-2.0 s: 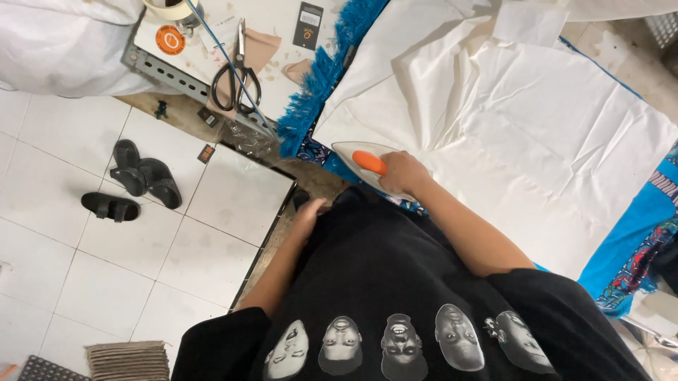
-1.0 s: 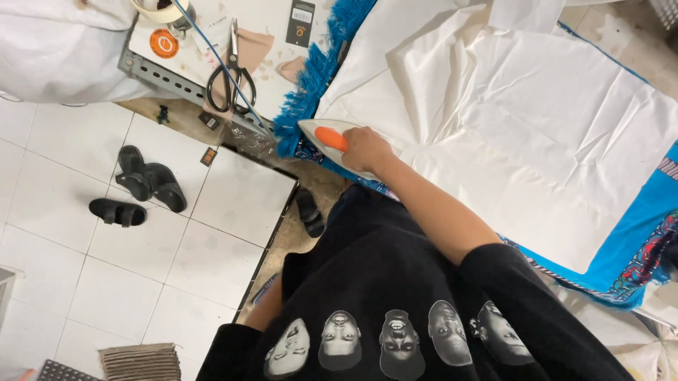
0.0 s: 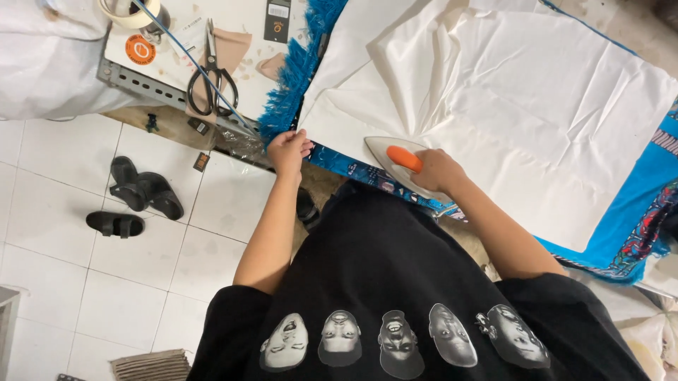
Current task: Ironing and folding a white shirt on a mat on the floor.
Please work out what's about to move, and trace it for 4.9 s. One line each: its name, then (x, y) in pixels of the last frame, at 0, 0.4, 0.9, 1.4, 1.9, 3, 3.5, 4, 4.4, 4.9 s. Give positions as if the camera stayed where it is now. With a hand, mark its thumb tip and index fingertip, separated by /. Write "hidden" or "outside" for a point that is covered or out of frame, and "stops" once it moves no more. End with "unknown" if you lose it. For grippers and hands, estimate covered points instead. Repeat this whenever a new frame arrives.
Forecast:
white iron with orange handle: (408, 166) (455, 187) (419, 204) (416, 183) (502, 220) (581, 284) outside (650, 292) stops
left hand: (304, 131)/(298, 133) (295, 129)/(293, 132) (296, 130)/(280, 132) (294, 126)/(280, 131) (292, 125)/(274, 131) (404, 197)/(396, 164) (367, 188)/(350, 163) (356, 168)/(342, 151) (347, 149)/(338, 142) (313, 125)/(302, 118)
right hand: (413, 176)/(415, 167) (460, 202)/(461, 194) (428, 223)/(426, 214) (425, 200)/(421, 190) (500, 224)/(501, 222) (572, 285)/(576, 280) (652, 294)/(666, 301) (613, 277)/(635, 295) (582, 295)/(600, 307) (544, 196)/(553, 196)

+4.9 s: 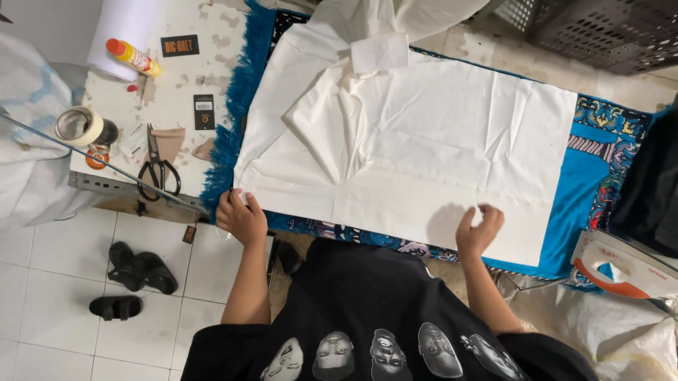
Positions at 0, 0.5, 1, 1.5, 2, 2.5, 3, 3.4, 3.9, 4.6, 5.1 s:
white long-sleeved shirt: (403, 151) (397, 145) (395, 147) (393, 158) (396, 162) (393, 163) (395, 157) stops
left hand: (250, 194)/(241, 191) (248, 196)/(237, 196) (247, 197)/(232, 194) (237, 200)/(225, 193) (242, 207)/(248, 191) (237, 190)/(233, 189) (243, 180)/(246, 172) (242, 179)/(242, 171) (248, 171)/(247, 166) (316, 189)/(310, 167) (386, 172)/(392, 148)
right hand: (474, 206)/(479, 204) (393, 57)/(402, 68) (508, 135)/(512, 128) (506, 189)/(506, 186) (489, 204)/(500, 190) (478, 222)/(481, 217) (482, 213)/(485, 207) (468, 216)/(475, 214) (481, 199)/(487, 193) (434, 215)/(443, 194) (462, 200)/(487, 196)

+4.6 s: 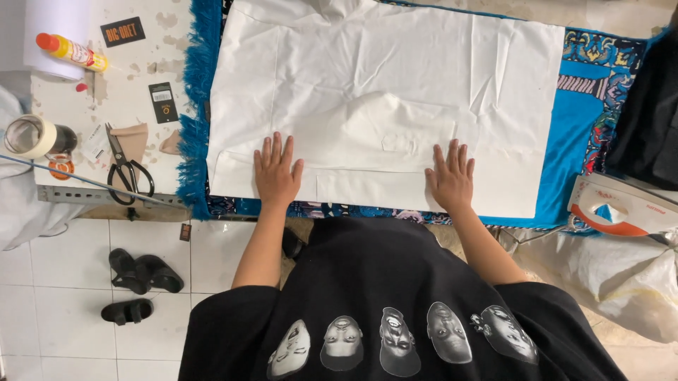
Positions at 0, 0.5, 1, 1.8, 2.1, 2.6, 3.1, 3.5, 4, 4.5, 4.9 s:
white long-sleeved shirt: (381, 111) (381, 111) (381, 111) (370, 117) (372, 114) (367, 127) (366, 132) (365, 128) (373, 130) (370, 113) (371, 101)
left hand: (300, 160)/(290, 137) (371, 129)/(373, 103) (376, 138)/(375, 105) (211, 189)/(201, 204) (216, 186)/(212, 191) (191, 197)/(193, 195) (202, 199)/(199, 206) (207, 161)/(196, 155) (259, 26)/(244, 7) (247, 16)/(249, 5) outside
right hand: (429, 169)/(436, 147) (458, 151)/(484, 142) (460, 161)/(484, 147) (504, 205)/(523, 208) (517, 201)/(525, 202) (521, 221)/(519, 217) (513, 229)/(517, 230) (496, 193)/(502, 184) (507, 88)/(513, 64) (507, 68)/(518, 59) (507, 65)/(520, 46)

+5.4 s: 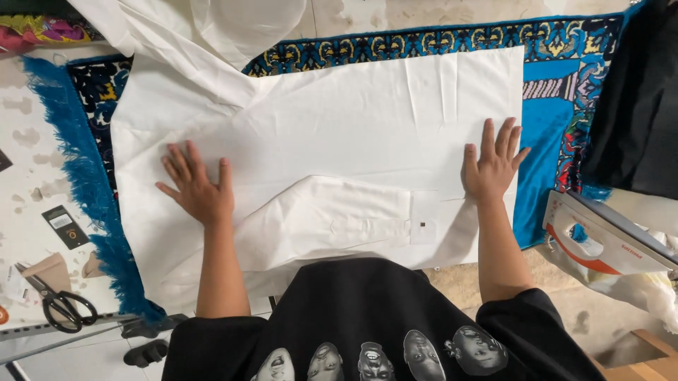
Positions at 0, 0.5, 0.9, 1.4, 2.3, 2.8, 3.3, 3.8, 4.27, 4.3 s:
white spray bottle with blue nozzle: (671, 206) (671, 206) (671, 206) (671, 206) (671, 206) outside (504, 308) (464, 278) (440, 257) (436, 255)
left hand: (226, 161)/(191, 142) (328, 146)/(318, 115) (328, 147)/(316, 113) (173, 173)/(142, 157) (320, 289)/(303, 278) (319, 309)/(306, 294) (319, 298)/(315, 285) (288, 300)/(288, 285) (251, 300)/(252, 289) (249, 299)/(249, 289)
right hand: (469, 145)/(487, 119) (375, 150)/(370, 118) (483, 93)/(497, 64) (456, 155)/(477, 125) (656, 260)/outside outside (499, 319)/(507, 299) (457, 288)/(465, 276) (428, 263)/(436, 248) (424, 262)/(431, 249)

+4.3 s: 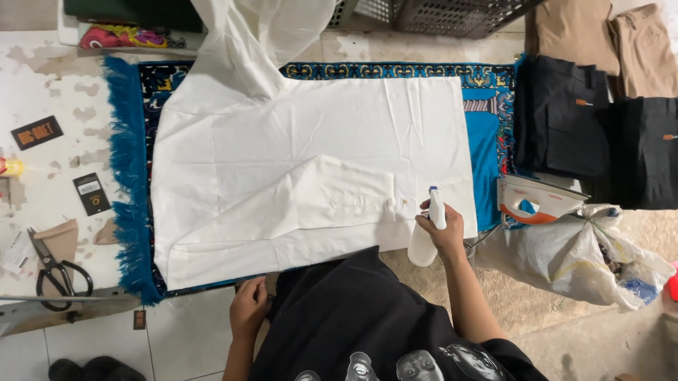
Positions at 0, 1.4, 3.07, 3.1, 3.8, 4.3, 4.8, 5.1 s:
white spray bottle with blue nozzle: (428, 228) (290, 219) (365, 219) (369, 217) (484, 214) (516, 260) (611, 219) (604, 201)
left hand: (263, 287)/(262, 281) (252, 339)/(253, 338) (209, 259)/(216, 249) (224, 271)/(231, 262) unknown
right hand: (419, 221)/(423, 210) (276, 231)/(267, 211) (352, 214)/(354, 200) (357, 210)/(359, 196) (479, 203)/(482, 197) (504, 261)/(508, 245) (611, 209)/(629, 210) (595, 199)/(626, 192)

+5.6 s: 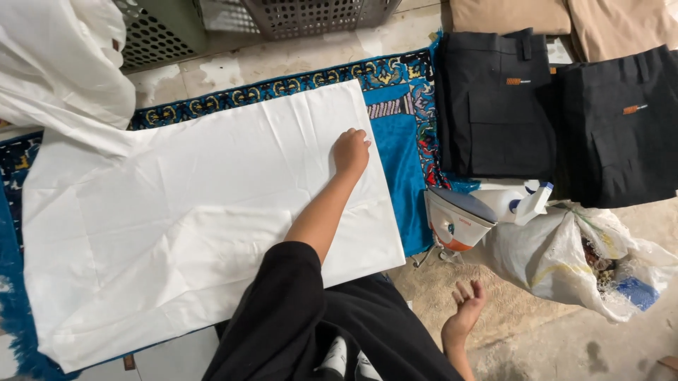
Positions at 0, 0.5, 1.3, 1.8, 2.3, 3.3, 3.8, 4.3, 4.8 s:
white iron with orange handle: (458, 219) (458, 219) (323, 179) (310, 166) (306, 141) (298, 125) (318, 166) (298, 128) (324, 171)
left hand: (366, 143)/(362, 140) (396, 231)/(368, 250) (245, 333)/(238, 315) (219, 336)/(211, 321) (208, 354)/(201, 345) (256, 297)/(248, 274) (248, 288)/(234, 266) (246, 270)/(227, 245) (246, 269)/(226, 243)
right hand: (477, 298)/(475, 280) (423, 256)/(453, 236) (321, 194)/(328, 180) (302, 178)/(307, 163) (294, 146)/(304, 135) (287, 131)/(293, 113) (313, 176)/(316, 162) (283, 134)/(294, 117) (324, 176)/(325, 166)

